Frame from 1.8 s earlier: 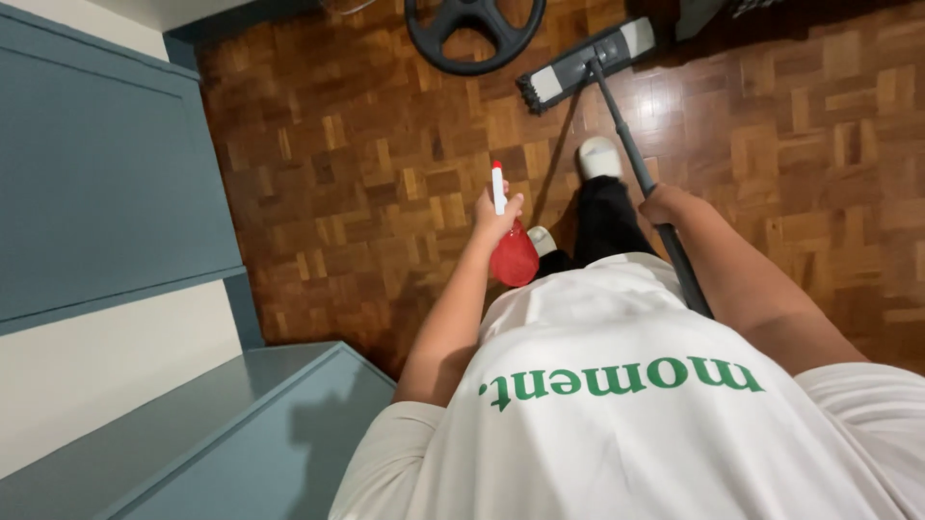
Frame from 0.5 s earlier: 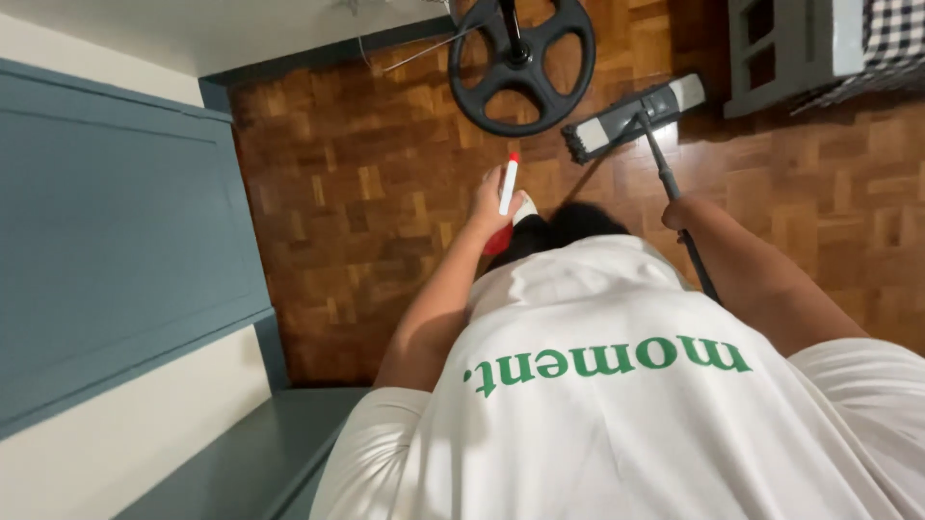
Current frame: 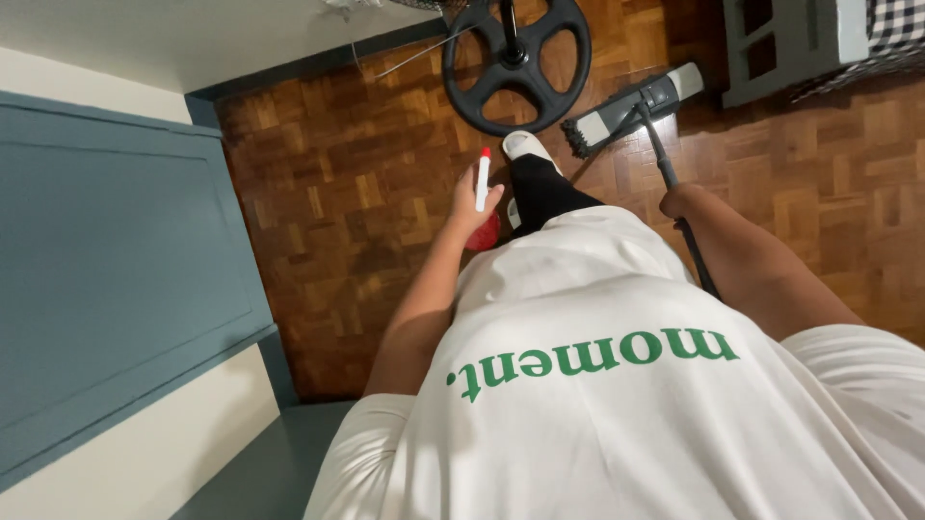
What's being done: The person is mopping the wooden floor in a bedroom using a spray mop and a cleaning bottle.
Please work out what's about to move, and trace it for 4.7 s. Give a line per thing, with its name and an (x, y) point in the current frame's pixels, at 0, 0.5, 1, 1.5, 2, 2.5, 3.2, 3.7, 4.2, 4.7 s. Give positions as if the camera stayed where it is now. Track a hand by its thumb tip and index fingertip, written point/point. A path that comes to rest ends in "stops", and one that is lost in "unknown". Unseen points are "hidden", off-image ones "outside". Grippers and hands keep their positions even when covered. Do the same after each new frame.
gray flat mop: (637, 108) (635, 91) (617, 39) outside outside outside outside outside outside (619, 23)
red spray bottle: (483, 220) (469, 210) (477, 196) (478, 149) (474, 106) (480, 21) (465, 52) (468, 67) (480, 151) (531, 209)
black standing fan: (515, 55) (513, 53) (514, 8) outside outside outside outside outside outside hidden
left hand: (501, 185)/(485, 159) (493, 182)/(480, 152) (505, 165)/(495, 131) (503, 116)/(492, 85) (500, 72)/(485, 43) (506, 5)/outside (486, 10)/outside (493, 34)/(480, 4) (498, 109)/(489, 91) (532, 162)/(523, 154)
right hand: (671, 208)/(683, 208) (666, 208)/(677, 199) (644, 168)/(657, 171) (646, 120)/(659, 124) (642, 81)/(652, 80) (653, 84)/(661, 80) (654, 47)/(665, 44) (640, 47)/(653, 50) (654, 66)/(666, 70) (708, 168)/(714, 156)

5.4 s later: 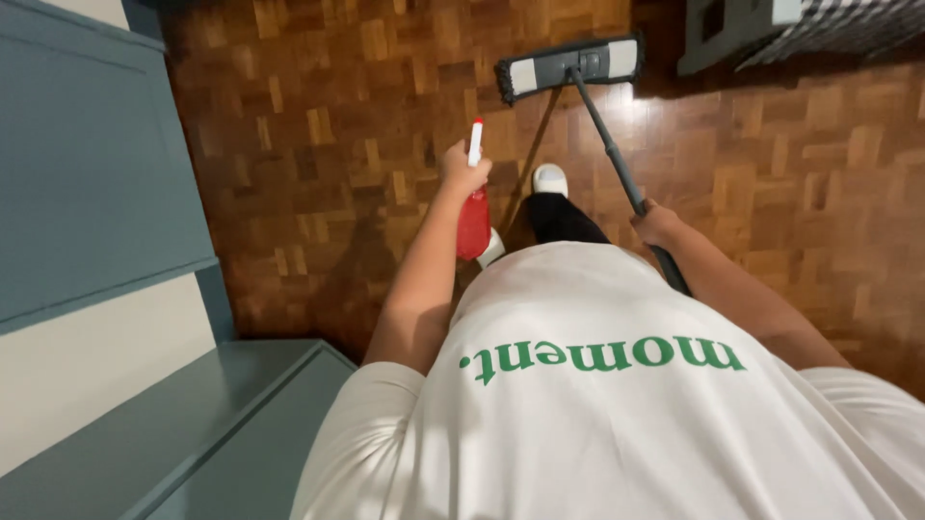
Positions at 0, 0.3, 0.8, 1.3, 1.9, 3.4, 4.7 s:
gray flat mop: (571, 68) (559, 100) (533, 125) (523, 60) outside (465, 55) (440, 28)
red spray bottle: (473, 211) (461, 243) (448, 256) (461, 256) (478, 238) (431, 275) (427, 256)
left hand: (479, 163)/(478, 154) (471, 197)/(470, 191) (461, 214)/(456, 199) (476, 216)/(471, 202) (489, 196)/(478, 181) (445, 235)/(435, 219) (428, 212)/(415, 200)
right hand: (628, 220)/(640, 207) (606, 252)/(617, 237) (573, 256)/(583, 232) (560, 184)/(568, 164) (538, 93)/(543, 75) (523, 173)/(530, 167) (520, 148)/(522, 137)

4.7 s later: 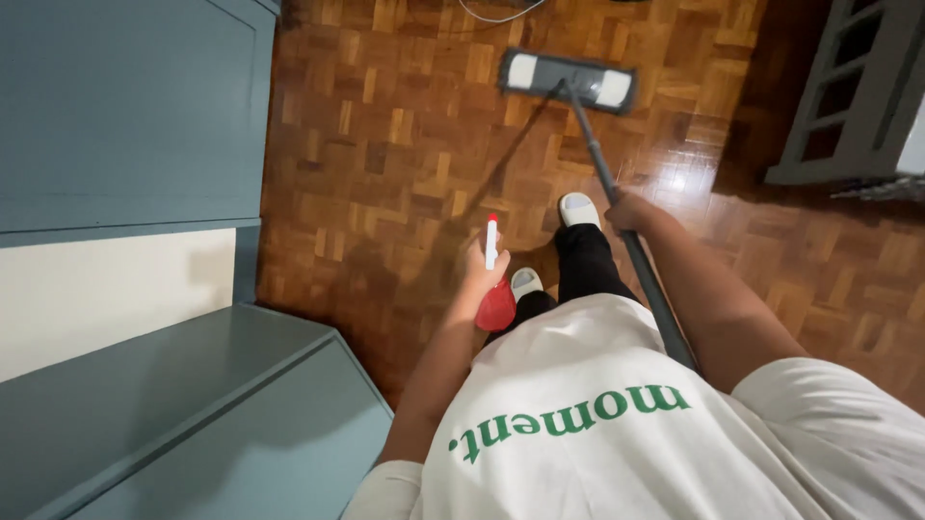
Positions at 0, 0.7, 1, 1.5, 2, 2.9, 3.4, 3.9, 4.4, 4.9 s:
gray flat mop: (568, 82) (523, 129) (521, 105) (492, 32) (475, 5) (461, 90) (443, 1) (424, 14) (402, 103) (410, 130)
red spray bottle: (496, 295) (476, 298) (480, 281) (473, 262) (424, 280) (373, 268) (362, 242) (368, 241) (359, 249) (355, 270)
left hand: (510, 253)/(500, 237) (480, 255)/(475, 245) (483, 234)/(481, 232) (467, 217)/(461, 210) (429, 238)/(426, 231) (388, 230)/(390, 221) (367, 200)/(370, 195) (371, 196)/(370, 192) (355, 204)/(357, 199) (348, 227)/(351, 224)
right hand: (608, 215)/(611, 204) (579, 256)/(581, 233) (577, 230)/(586, 207) (530, 149)/(536, 134) (500, 133)/(508, 120) (503, 246)/(504, 228) (466, 121)/(481, 113) (482, 141)/(491, 114) (474, 219)/(484, 201) (492, 242)/(491, 215)

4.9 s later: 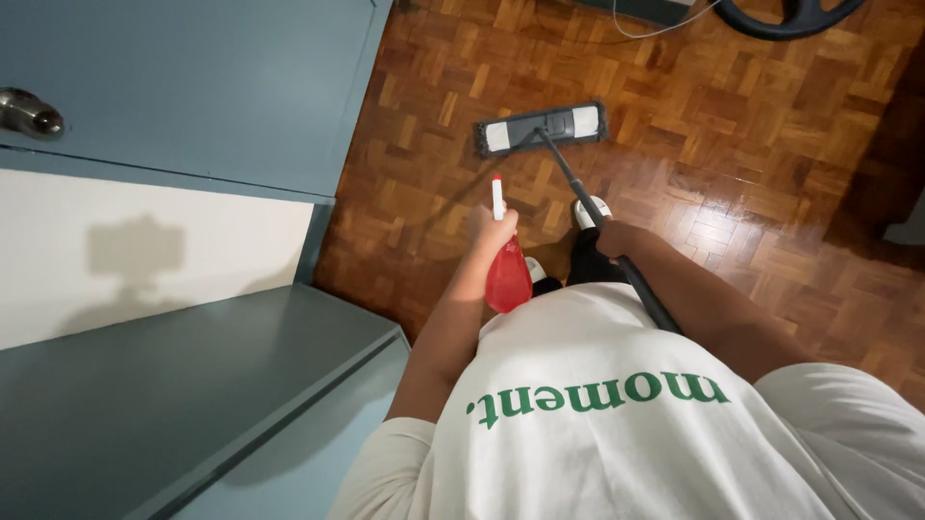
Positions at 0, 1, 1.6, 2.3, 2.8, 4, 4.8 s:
gray flat mop: (541, 130) (510, 42) outside (488, 4) (490, 84) outside outside
red spray bottle: (506, 264) (498, 231) (500, 190) (493, 233) (483, 254) (470, 142) (359, 127)
left hand: (512, 217)/(508, 214) (497, 182)/(489, 179) (487, 147)/(477, 147) (486, 190)/(477, 188) (480, 209)/(472, 206) (460, 96)/(452, 96) (364, 82)/(360, 78)
right hand: (609, 257)/(608, 229) (564, 140)/(567, 136) (523, 55)/(528, 52) (561, 117)/(559, 105) (574, 191)/(572, 184) (504, 63)/(512, 79) (441, 56)/(450, 44)

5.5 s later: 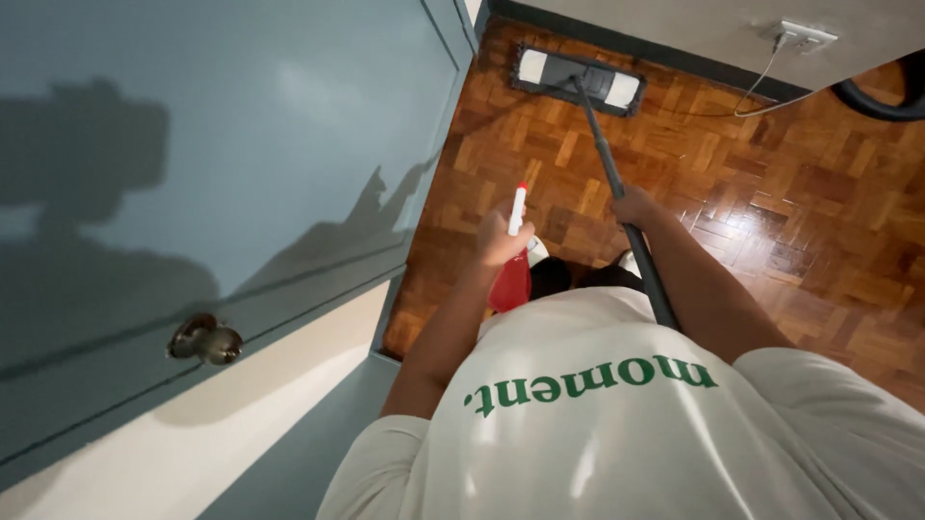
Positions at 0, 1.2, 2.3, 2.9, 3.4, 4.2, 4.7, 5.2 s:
gray flat mop: (577, 81) (590, 57) (678, 152) (576, 246) (546, 195) (523, 87) (536, 155) (558, 257)
red spray bottle: (510, 272) (541, 293) (606, 365) (584, 430) (574, 419) (612, 360) (628, 384) (650, 424)
left hand: (531, 227)/(525, 213) (550, 243)/(541, 236) (597, 323)/(590, 316) (583, 393)/(576, 379) (566, 376)/(558, 368) (588, 316)/(572, 312) (614, 338)/(597, 333) (634, 382)/(621, 373)
right hand: (609, 209)/(613, 204) (612, 178)/(607, 173) (716, 266)/(714, 258) (664, 363)/(655, 333) (620, 291)/(617, 274) (592, 171)/(592, 154) (649, 231)/(641, 216) (689, 329)/(688, 312)

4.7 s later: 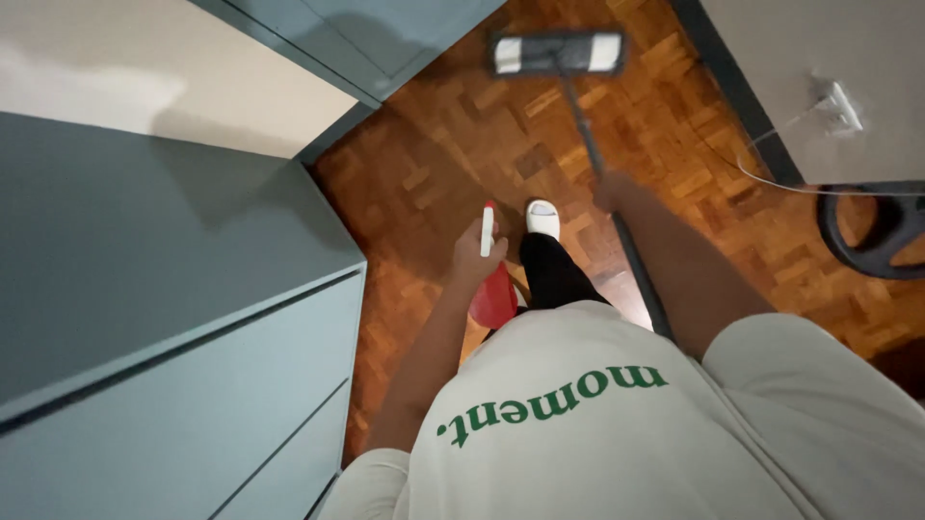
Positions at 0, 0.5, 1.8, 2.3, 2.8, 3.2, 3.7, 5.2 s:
gray flat mop: (558, 55) (512, 163) (484, 20) outside (519, 80) (489, 187) (486, 211) (455, 115)
red spray bottle: (491, 287) (486, 334) (501, 250) (515, 240) (504, 289) (508, 330) (510, 363) (485, 353)
left hand: (507, 242)/(496, 232) (497, 293)/(492, 281) (505, 201)/(496, 197) (514, 190)/(504, 184) (500, 240)/(491, 234) (507, 282)/(500, 274) (506, 317)/(503, 310) (471, 305)/(461, 302)
right hand: (599, 194)/(602, 180) (571, 294)/(580, 285) (571, 142)/(572, 124) (629, 123)/(616, 97) (584, 205)/(582, 188) (581, 293)/(577, 268) (580, 308)/(573, 283) (522, 209)/(521, 189)

